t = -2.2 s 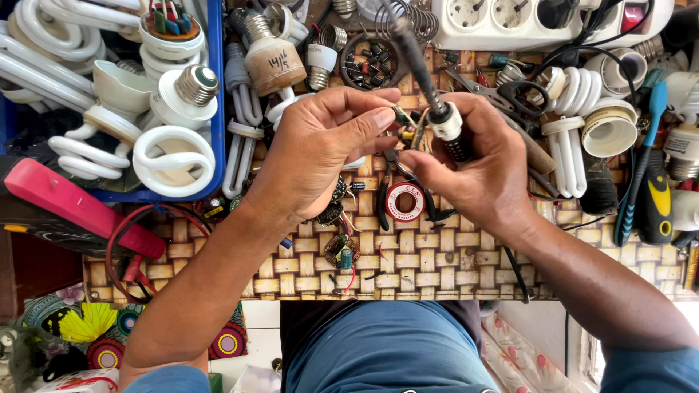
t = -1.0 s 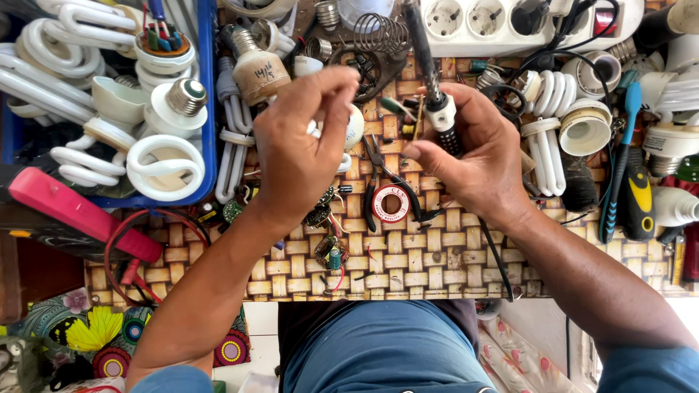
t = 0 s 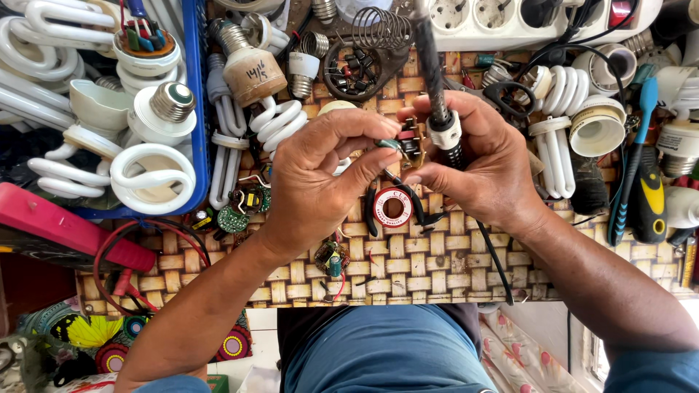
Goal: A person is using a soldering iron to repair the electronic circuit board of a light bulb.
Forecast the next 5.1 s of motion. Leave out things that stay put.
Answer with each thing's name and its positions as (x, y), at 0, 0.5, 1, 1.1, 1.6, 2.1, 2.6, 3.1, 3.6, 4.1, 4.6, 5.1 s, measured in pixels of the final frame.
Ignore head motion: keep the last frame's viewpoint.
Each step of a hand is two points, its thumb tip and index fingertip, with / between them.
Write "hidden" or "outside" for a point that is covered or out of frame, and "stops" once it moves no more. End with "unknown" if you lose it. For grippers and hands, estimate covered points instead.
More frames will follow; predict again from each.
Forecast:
soldering iron: (443, 129) (444, 132) (453, 137) (453, 137) (464, 135) (451, 140) (461, 129) (474, 134) (472, 125) (460, 125) (460, 128) (456, 117)
left hand: (395, 164)/(388, 130) (388, 162)/(400, 144) (415, 181)/(398, 145) (410, 174)/(396, 143) (409, 179)/(393, 145) (390, 153)/(395, 130) (403, 173)/(396, 161) (387, 159)/(399, 147) (394, 159)/(403, 140) (396, 163)/(398, 139) (405, 165)/(405, 128) (384, 142)/(392, 114)
right hand: (413, 179)/(423, 104) (413, 174)/(420, 110) (417, 173)/(429, 120) (419, 169)/(429, 116) (419, 159)/(437, 124) (413, 189)/(419, 116) (423, 173)/(424, 115) (423, 166)/(440, 130) (426, 149)/(434, 130) (429, 141)/(423, 126) (421, 145)/(421, 132) (422, 137)/(431, 130)

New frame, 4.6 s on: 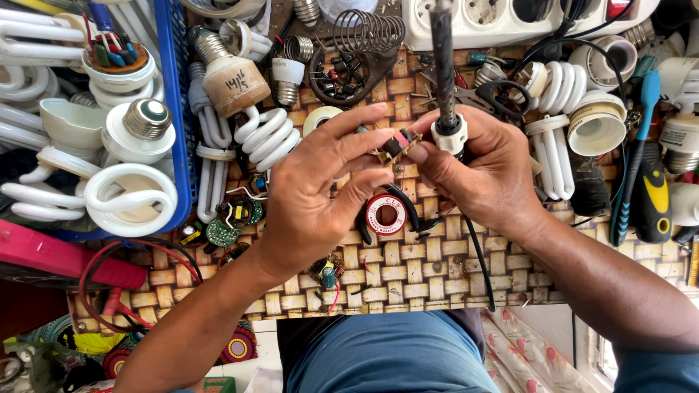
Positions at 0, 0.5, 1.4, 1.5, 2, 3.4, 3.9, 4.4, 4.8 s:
soldering iron: (449, 133) (444, 121) (457, 123) (459, 123) (448, 129) (463, 137) (458, 138) (466, 134) (477, 132)
round green circuit board with pink transformer: (398, 147) (388, 141) (316, 111) (315, 112) (317, 111) (335, 113) (334, 109) (334, 114) (335, 122)
left hand: (390, 176)/(388, 138) (368, 152)/(376, 121) (289, 98)/(304, 97) (289, 98)/(307, 102) (296, 95)/(318, 82) (310, 108)/(322, 90) (309, 108)/(318, 88) (307, 108)/(321, 91) (307, 109)/(330, 99)
right hand: (408, 153)/(408, 138) (409, 144)/(418, 135) (442, 137)/(450, 107) (439, 135)/(448, 106) (437, 137)/(440, 113) (455, 154)/(461, 129) (446, 152)/(452, 123) (449, 147)/(454, 113) (458, 147)/(463, 115)

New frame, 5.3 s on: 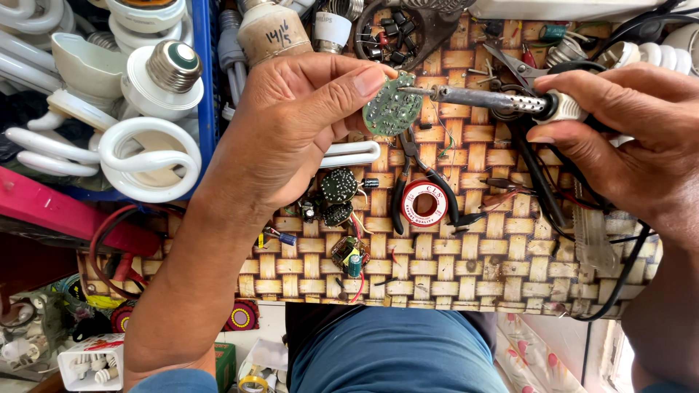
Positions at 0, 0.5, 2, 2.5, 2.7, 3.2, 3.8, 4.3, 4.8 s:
soldering iron: (559, 107) (561, 114) (557, 110) (561, 104) (502, 102) (478, 98) (478, 118) (471, 121) (468, 121)
round green circuit board with pink transformer: (393, 106) (392, 111) (397, 108) (391, 85) (383, 82) (387, 82) (421, 108) (417, 107) (413, 110)
left hand: (374, 80)/(393, 76) (379, 86)/(396, 86) (377, 95)/(390, 83) (373, 84)/(387, 60) (362, 70)/(374, 57) (356, 72)/(375, 55) (417, 125)/(416, 78) (416, 122)/(409, 84) (413, 121)/(407, 86)
right hand: (532, 132)/(543, 83) (539, 136)/(538, 91) (525, 128)/(539, 87) (519, 128)/(531, 82) (467, 133)/(483, 110) (438, 132)/(452, 128) (431, 135)/(443, 132) (423, 139)/(438, 133) (416, 144)/(438, 141)

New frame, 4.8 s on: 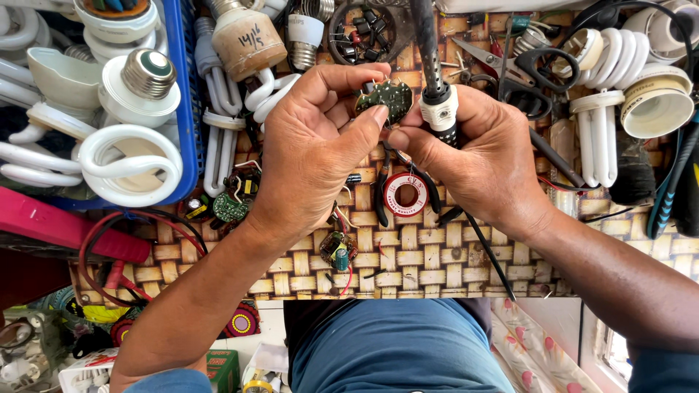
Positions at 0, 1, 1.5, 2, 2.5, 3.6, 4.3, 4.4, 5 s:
soldering iron: (439, 109) (442, 104) (451, 101) (460, 95) (456, 93) (433, 121) (503, 106) (498, 111) (494, 111)
round green circuit board with pink transformer: (384, 102) (392, 103) (388, 105) (394, 119) (397, 120) (381, 116) (337, 78) stops
left hand: (385, 112)/(376, 78) (393, 119)/(381, 85) (391, 121)/(379, 88) (401, 135)/(400, 99) (401, 131)/(401, 99) (378, 118)/(378, 93) (335, 80)/(333, 58) stops
right hand: (391, 134)/(412, 130) (392, 132)/(415, 139) (399, 124)/(421, 127) (409, 111)/(433, 108) (408, 107)/(428, 109) (386, 156)/(414, 144) (481, 119)/(502, 86) (479, 122)/(498, 93) (475, 121)/(492, 99)

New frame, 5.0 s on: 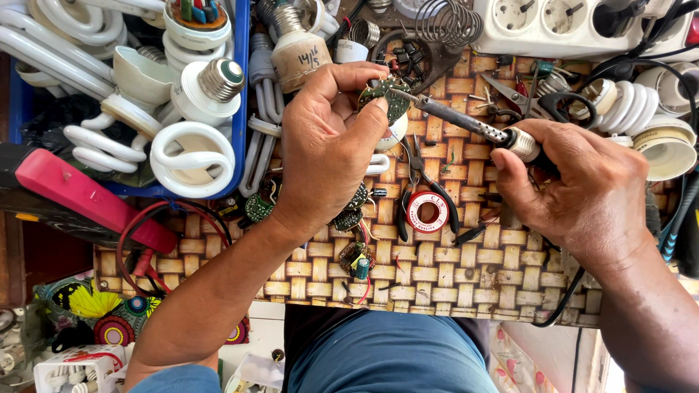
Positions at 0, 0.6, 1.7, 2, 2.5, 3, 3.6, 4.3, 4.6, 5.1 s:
soldering iron: (520, 143) (517, 145) (522, 140) (529, 134) (540, 125) (535, 124) (540, 124) stops
round green circuit board with pink transformer: (386, 98) (386, 99) (393, 104) (402, 106) (404, 106) (403, 112) (405, 112) (405, 116) (406, 120) (405, 123)
left hand: (382, 101)/(383, 82) (383, 102)/(384, 82) (389, 108)/(394, 85) (394, 107)/(399, 82) (390, 87)/(401, 87) (391, 99)/(400, 86) (390, 98)/(404, 87) (388, 98)/(401, 92) (393, 102)/(403, 95) (394, 109)/(404, 100)
right hand: (502, 151)/(519, 133) (499, 152)/(517, 134) (504, 147)/(522, 125) (510, 144)/(526, 117) (523, 138)/(535, 104) stops

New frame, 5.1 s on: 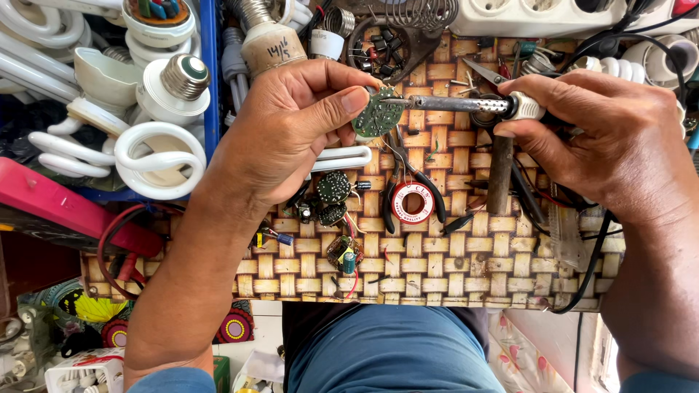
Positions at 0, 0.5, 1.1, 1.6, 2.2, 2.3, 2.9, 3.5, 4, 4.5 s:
soldering iron: (522, 107) (528, 104) (514, 113) (503, 119) (494, 122) (495, 121) (494, 120) (492, 118) (494, 113) (493, 119)
round green circuit board with pink transformer: (378, 112) (375, 108) (377, 83) (373, 74) (369, 71) (369, 73) (369, 75) (370, 72) (373, 65) (364, 78)
left hand: (365, 99)/(376, 89) (357, 91)/(372, 85) (350, 79)/(363, 60) (341, 77)/(350, 51) (335, 74)/(344, 48) (336, 74)/(345, 49) (338, 74)/(347, 48) (338, 73)/(338, 62) (341, 65)/(358, 41) (335, 60)/(352, 47)
right hand: (499, 126)/(509, 87) (496, 119)/(518, 76) (492, 130)/(503, 87) (484, 139)/(490, 91) (476, 140)/(490, 93) (475, 139)/(488, 93) (475, 136)/(487, 93) (473, 136)/(484, 94) (480, 127)/(485, 89) (479, 135)/(483, 94)

